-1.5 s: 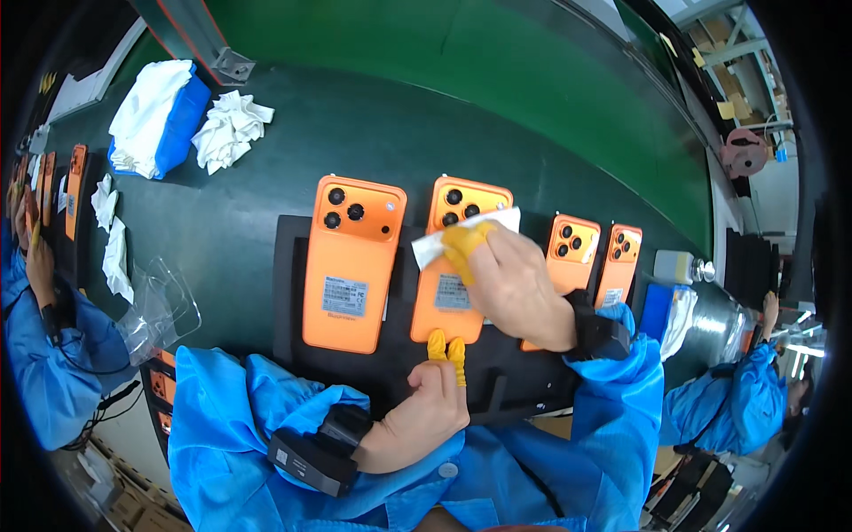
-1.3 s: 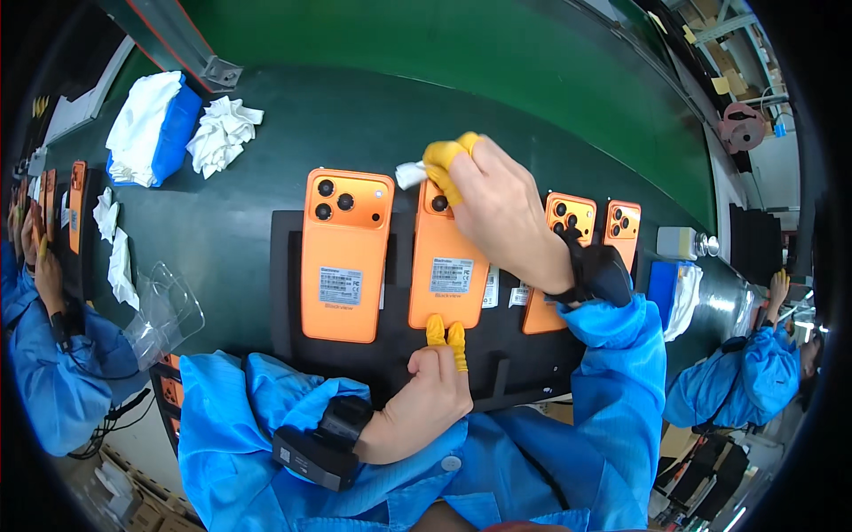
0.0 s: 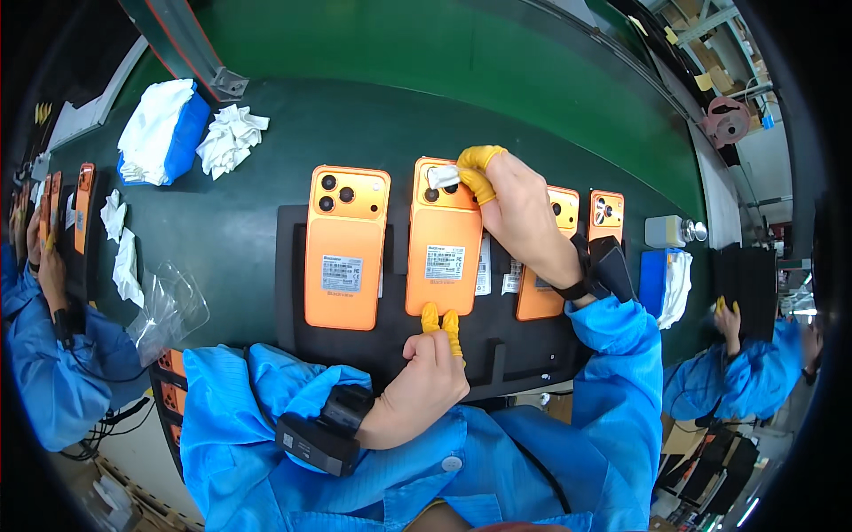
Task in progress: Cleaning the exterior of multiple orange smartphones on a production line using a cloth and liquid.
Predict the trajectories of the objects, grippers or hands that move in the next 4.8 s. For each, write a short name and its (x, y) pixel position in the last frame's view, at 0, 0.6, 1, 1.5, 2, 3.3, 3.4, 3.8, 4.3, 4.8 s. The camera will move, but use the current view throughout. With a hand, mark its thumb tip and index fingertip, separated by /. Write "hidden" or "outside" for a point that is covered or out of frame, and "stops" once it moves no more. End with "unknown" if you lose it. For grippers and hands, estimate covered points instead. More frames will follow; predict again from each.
white wiping cloth: (446, 176) (451, 202) (456, 182) (423, 282) (409, 294) (311, 200) (308, 158) (306, 200) (317, 189) (322, 192)
left hand: (428, 362)/(418, 353) (437, 361)/(428, 354) (437, 360)/(431, 348) (436, 362)/(428, 353) (422, 378)/(415, 360) (359, 354)/(352, 346) (355, 355)/(348, 347) (362, 358)/(352, 355) (365, 364)/(356, 358) (372, 360)/(355, 347)
right hand: (478, 188)/(471, 165) (479, 225)/(476, 212) (473, 193)/(478, 179) (460, 289)/(453, 280) (434, 303)/(432, 285) (352, 213)/(350, 208) (346, 167)/(341, 160) (343, 204)/(335, 198) (350, 197)/(345, 184) (352, 191)/(347, 178)

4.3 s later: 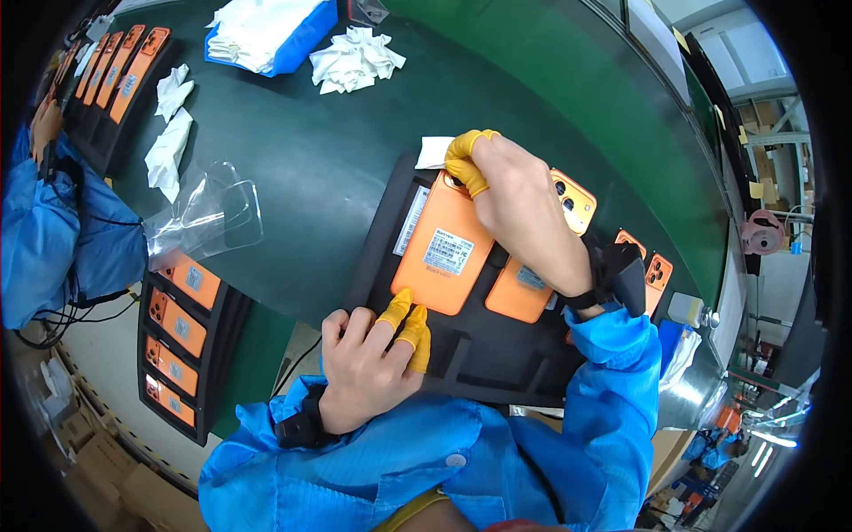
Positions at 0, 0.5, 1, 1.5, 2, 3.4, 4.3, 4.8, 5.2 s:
white wiping cloth: (435, 152) (439, 156) (427, 176) (433, 170) (435, 148) (432, 175) (430, 167) (434, 177) (439, 172)
left hand: (411, 339)/(407, 331) (421, 337)/(412, 320) (422, 334)/(409, 321) (422, 334)/(411, 321) (423, 333)/(411, 321) stops
right hand: (465, 173)/(466, 159) (469, 168)/(471, 154) (465, 190)/(462, 180) (475, 173)/(470, 160) (477, 163)/(468, 147) (477, 185)/(468, 166) (475, 178)/(471, 164) (479, 178)/(474, 166) (488, 187)/(476, 167)

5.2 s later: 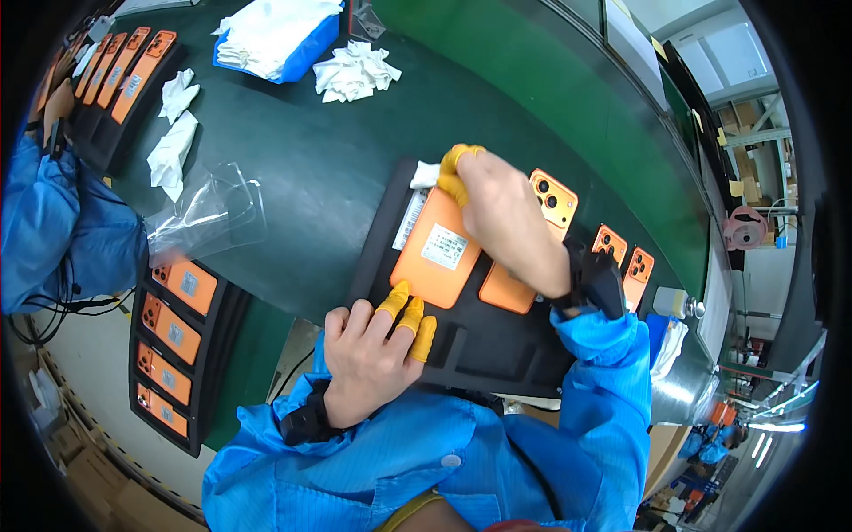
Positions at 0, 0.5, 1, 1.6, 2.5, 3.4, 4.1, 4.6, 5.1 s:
white wiping cloth: (427, 174) (434, 188) (438, 173) (458, 141) (437, 238) (416, 315) (673, 336) (645, 327) (645, 327)
left hand: (420, 323)/(405, 321) (414, 326)/(399, 324) (412, 318)/(400, 309) (409, 314)/(399, 304) (413, 310)/(400, 308) (375, 264)/(378, 232) (611, 465)/(638, 457) (503, 470)/(518, 447) (598, 506)/(616, 499)
right hand: (474, 187)/(462, 169) (463, 208)/(465, 194) (467, 187)/(468, 175) (476, 165)/(477, 151) (462, 251)/(462, 243) (439, 305)/(433, 301) (661, 346)/(668, 341) (642, 337)/(655, 328) (633, 337)/(644, 327)

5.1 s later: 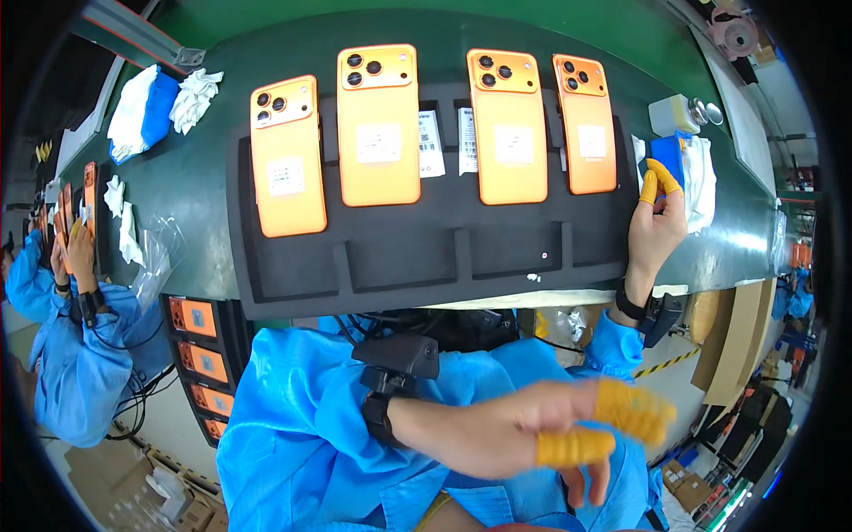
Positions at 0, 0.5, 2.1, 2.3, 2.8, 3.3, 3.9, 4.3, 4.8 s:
white wiping cloth: hidden hidden (691, 172) (689, 171) (576, 212) (532, 228) (707, 137) (704, 115) (549, 123)
left hand: (600, 473)/(644, 453) (584, 414)/(646, 376) (402, 330)/(407, 300) (476, 308)/(489, 281) (528, 217)/(537, 206) (505, 198)/(512, 197) (472, 348)/(482, 313) (477, 342)/(481, 318) (485, 273)/(490, 256)
right hand: (649, 186)/(655, 168) (650, 183)/(655, 167) (696, 187)/(705, 183) (696, 184)/(703, 179) (608, 206)/(592, 193) (561, 229)/(548, 222) (702, 142)/(709, 129) (703, 134)/(699, 121) (554, 166)/(545, 134)

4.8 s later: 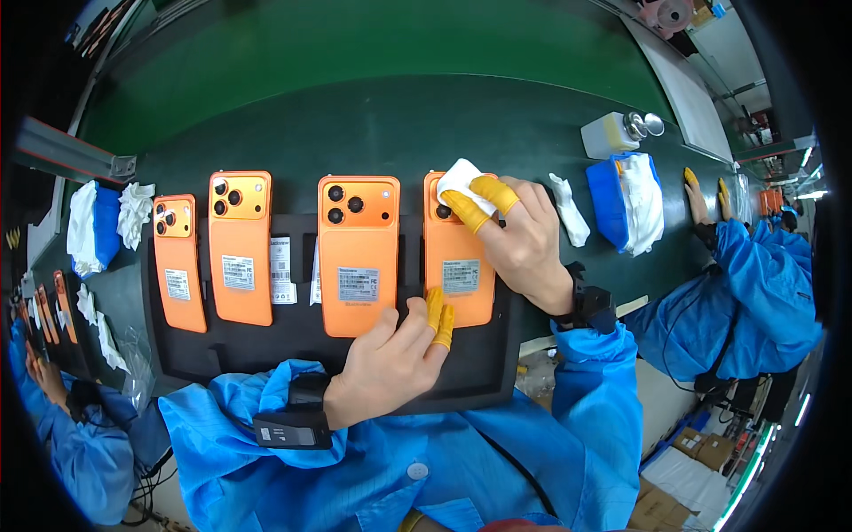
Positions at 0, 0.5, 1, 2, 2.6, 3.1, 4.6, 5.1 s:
white wiping cloth: (465, 185) (466, 191) (475, 189) (473, 210) (482, 201) (484, 193) (454, 195) (478, 202)
right hand: (476, 228)/(460, 202) (481, 233)/(463, 203) (482, 233)/(466, 203) (481, 252)/(465, 228) (494, 238)/(477, 215) (498, 234)/(477, 209) (472, 233)/(455, 212) (494, 234)/(478, 218)

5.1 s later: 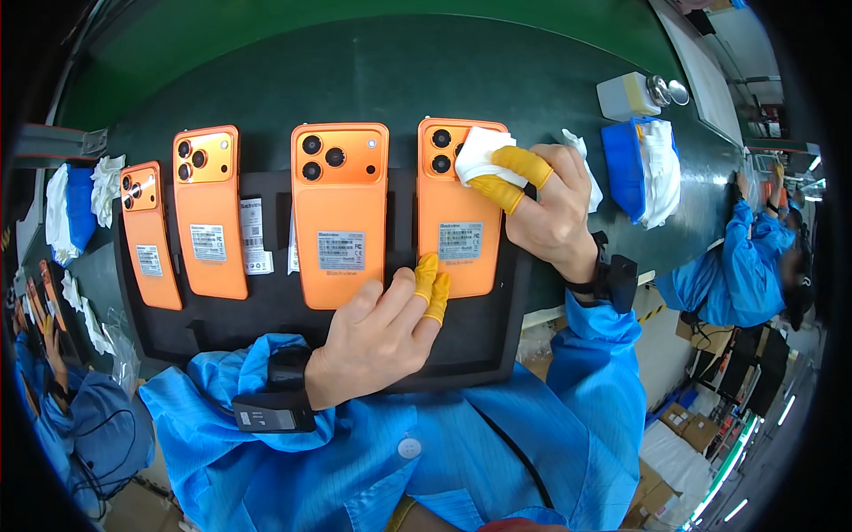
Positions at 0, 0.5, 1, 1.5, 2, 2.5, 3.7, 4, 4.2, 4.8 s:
white wiping cloth: (485, 157) (499, 131) (510, 170) (547, 162) (667, 91) (543, 96) (392, 157) (419, 139) (419, 153) (390, 159)
left hand: (422, 314)/(429, 290) (420, 315)/(430, 291) (421, 313)/(427, 291) (401, 337)/(408, 315) (370, 398)/(366, 376) (375, 331)/(377, 302) (381, 326)/(381, 310) stops
right hand: (501, 194)/(485, 176) (506, 171)/(493, 152) (514, 206)/(502, 177) (558, 195)/(551, 172) (669, 114)/(664, 90) (561, 144)/(542, 107) (424, 204)/(393, 180) (436, 192)/(409, 169) (443, 195)/(412, 174) (424, 199)/(389, 181)

